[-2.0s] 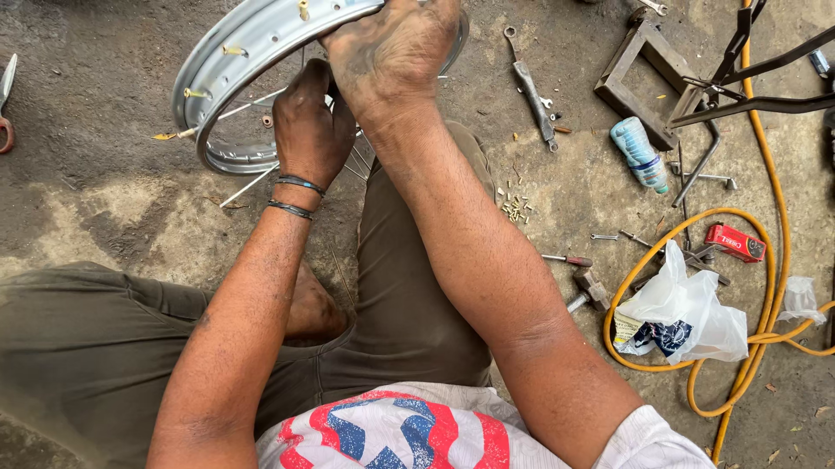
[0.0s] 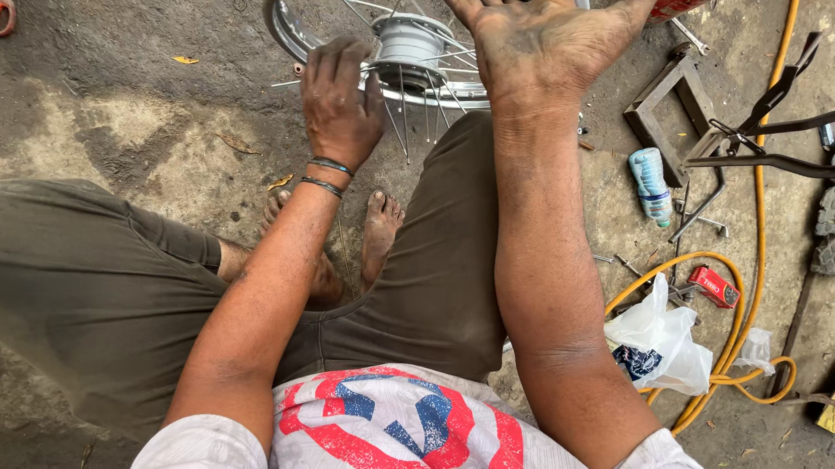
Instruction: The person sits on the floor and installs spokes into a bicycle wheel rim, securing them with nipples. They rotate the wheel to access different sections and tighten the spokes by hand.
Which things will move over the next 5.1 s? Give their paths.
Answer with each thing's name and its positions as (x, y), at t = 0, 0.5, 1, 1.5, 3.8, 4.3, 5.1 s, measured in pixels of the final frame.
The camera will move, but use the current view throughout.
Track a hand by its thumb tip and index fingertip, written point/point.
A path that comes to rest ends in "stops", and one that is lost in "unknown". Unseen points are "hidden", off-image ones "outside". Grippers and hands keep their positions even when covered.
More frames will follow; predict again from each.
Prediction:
chrome spoked wheel with hub: (407, 42) (382, 15) (402, 11) outside hidden (277, 85) (283, 103)
left hand: (370, 77)/(365, 54) (427, 53)/(420, 40) (415, 49)/(417, 35) (379, 21)/outside unknown

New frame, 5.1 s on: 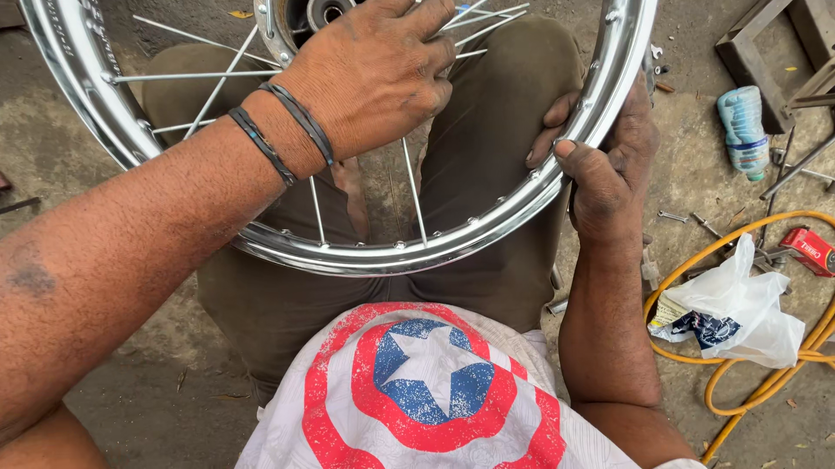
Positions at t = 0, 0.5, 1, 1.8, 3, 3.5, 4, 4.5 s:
chrome spoked wheel with hub: (339, 26) (349, 55) (346, 42) (348, 71) (334, 76) (331, 62) (371, 57) (345, 46)
left hand: (400, 107)/(417, 89) (423, 118)/(425, 102) (466, 100)/(466, 87) (507, 151)/(489, 136) (495, 182)/(457, 175) (456, 189)/(433, 165) (423, 184)/(420, 161) (448, 170)/(444, 161)
right hand: (566, 145)/(587, 75) (573, 137)/(594, 71) (582, 139)/(598, 82) (574, 136)/(588, 100) (553, 130)/(578, 90) (543, 86)/(582, 54) (564, 121)/(566, 122) (542, 171)/(544, 167)

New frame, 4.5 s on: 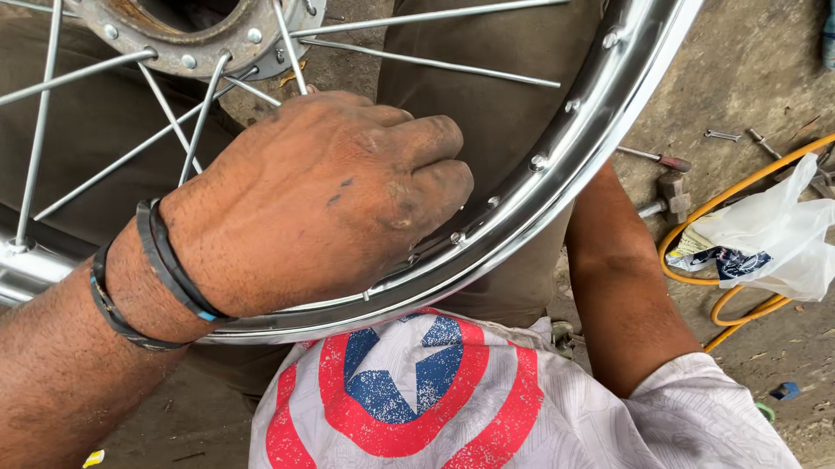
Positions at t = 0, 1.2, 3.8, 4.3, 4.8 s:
chrome spoked wheel with hub: (222, 46) (258, 58) outside outside outside
left hand: (416, 216)/(409, 206) (503, 162)/(487, 155) (515, 108)/(509, 97) (516, 108)/(515, 86) outside
right hand: (566, 83)/(569, 79) (558, 225)/(561, 209) outside (510, 227)/(510, 221) (531, 106)/(541, 106)

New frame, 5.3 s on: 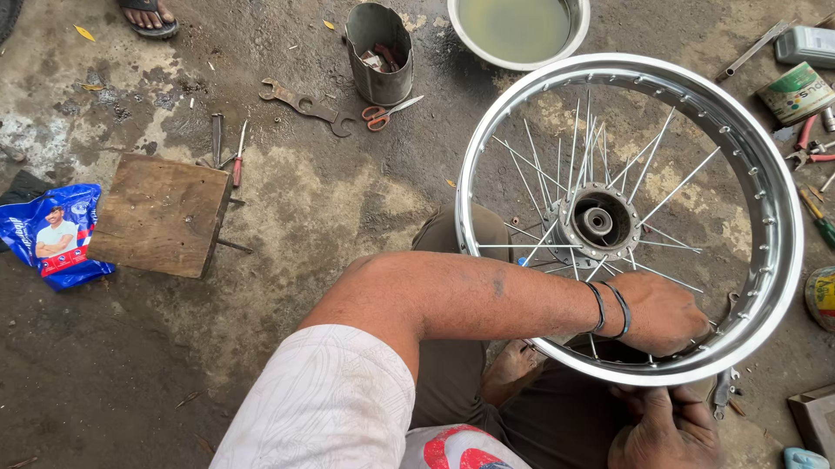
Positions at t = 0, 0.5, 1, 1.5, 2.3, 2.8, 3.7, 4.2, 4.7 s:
chrome spoked wheel with hub: (620, 221) (581, 215) (593, 216) (596, 218) (592, 216) (593, 210) (588, 206) (587, 217) (585, 228)
left hand: (680, 337)/(671, 338) (660, 346)/(652, 341) (662, 342)/(639, 328) (663, 345)/(646, 329) (653, 344)/(632, 326) (656, 345)/(635, 328) (650, 344)/(633, 328) (651, 354)/(634, 336) (650, 359)/(634, 347)
right hand: (650, 373)/(649, 374) (636, 401)/(639, 397) (639, 386)/(627, 387) (630, 390)/(637, 385) (631, 387)/(632, 381) (628, 388)/(630, 385) (633, 386)/(628, 382) (809, 376)/(823, 378) (735, 324)/(737, 310)

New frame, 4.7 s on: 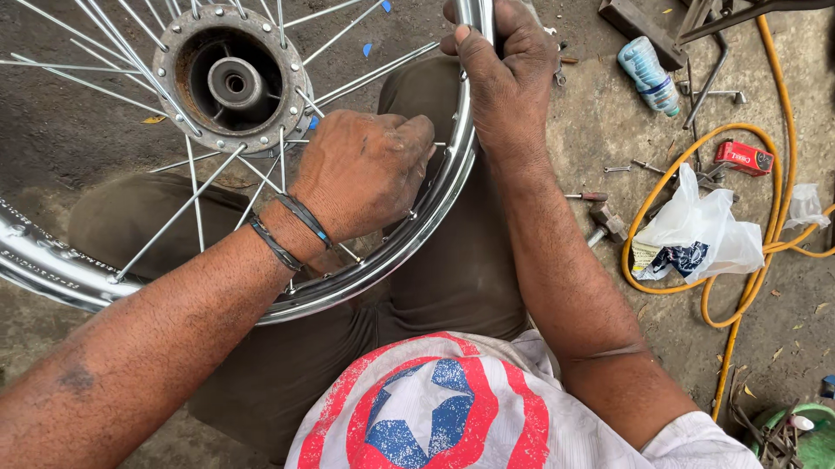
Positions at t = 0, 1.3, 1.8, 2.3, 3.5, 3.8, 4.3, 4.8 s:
chrome spoked wheel with hub: (228, 85) (259, 95) (319, 85) (312, 70) (336, 69) (295, 47) (269, 67) (264, 74)
left hand: (427, 155)/(405, 158) (410, 174)/(417, 163) (451, 200)/(421, 132) (453, 198)/(441, 134) (458, 184)/(443, 131) (460, 179)/(437, 130) (459, 183)/(438, 132) (473, 183)/(450, 121)
right hand: (464, 34)/(456, 14) (471, 59)/(472, 44) (461, 41)/(457, 45) (483, 139)/(488, 124) (481, 151)/(472, 138) (484, 145)/(475, 134) (485, 140)/(480, 125) (485, 148)/(485, 124)

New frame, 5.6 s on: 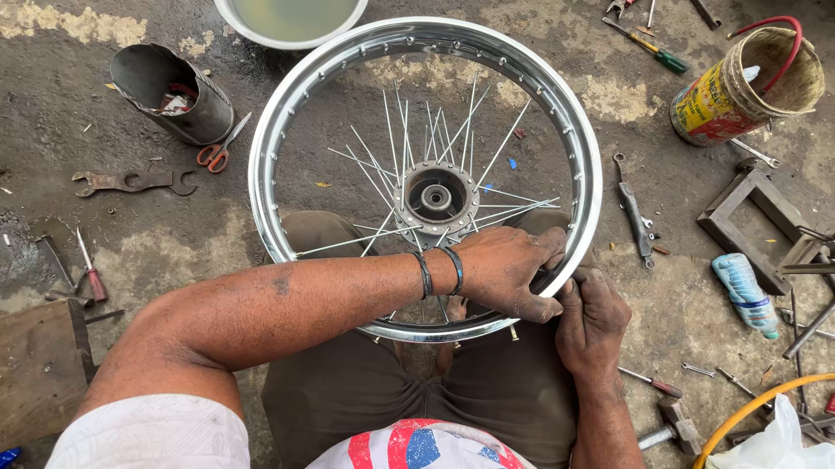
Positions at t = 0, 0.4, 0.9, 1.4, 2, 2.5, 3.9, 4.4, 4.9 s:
chrome spoked wheel with hub: (428, 186) (429, 189) (427, 184) (432, 184) (427, 213) (432, 277) (421, 242) (413, 236) (426, 237)
left hand: (547, 313)/(548, 263) (548, 313)/(548, 263) (549, 316)/(545, 267) (523, 357)/(523, 297) (488, 385)/(492, 346) (473, 424)/(444, 378) unknown
right hand: (565, 276)/(561, 272) (565, 277)/(562, 273) (561, 279)/(569, 279) (551, 296)/(550, 265) (562, 361)/(535, 320) (540, 398)/(526, 358) (503, 420)/(495, 380) (501, 412)/(497, 379) (506, 412)/(499, 377)

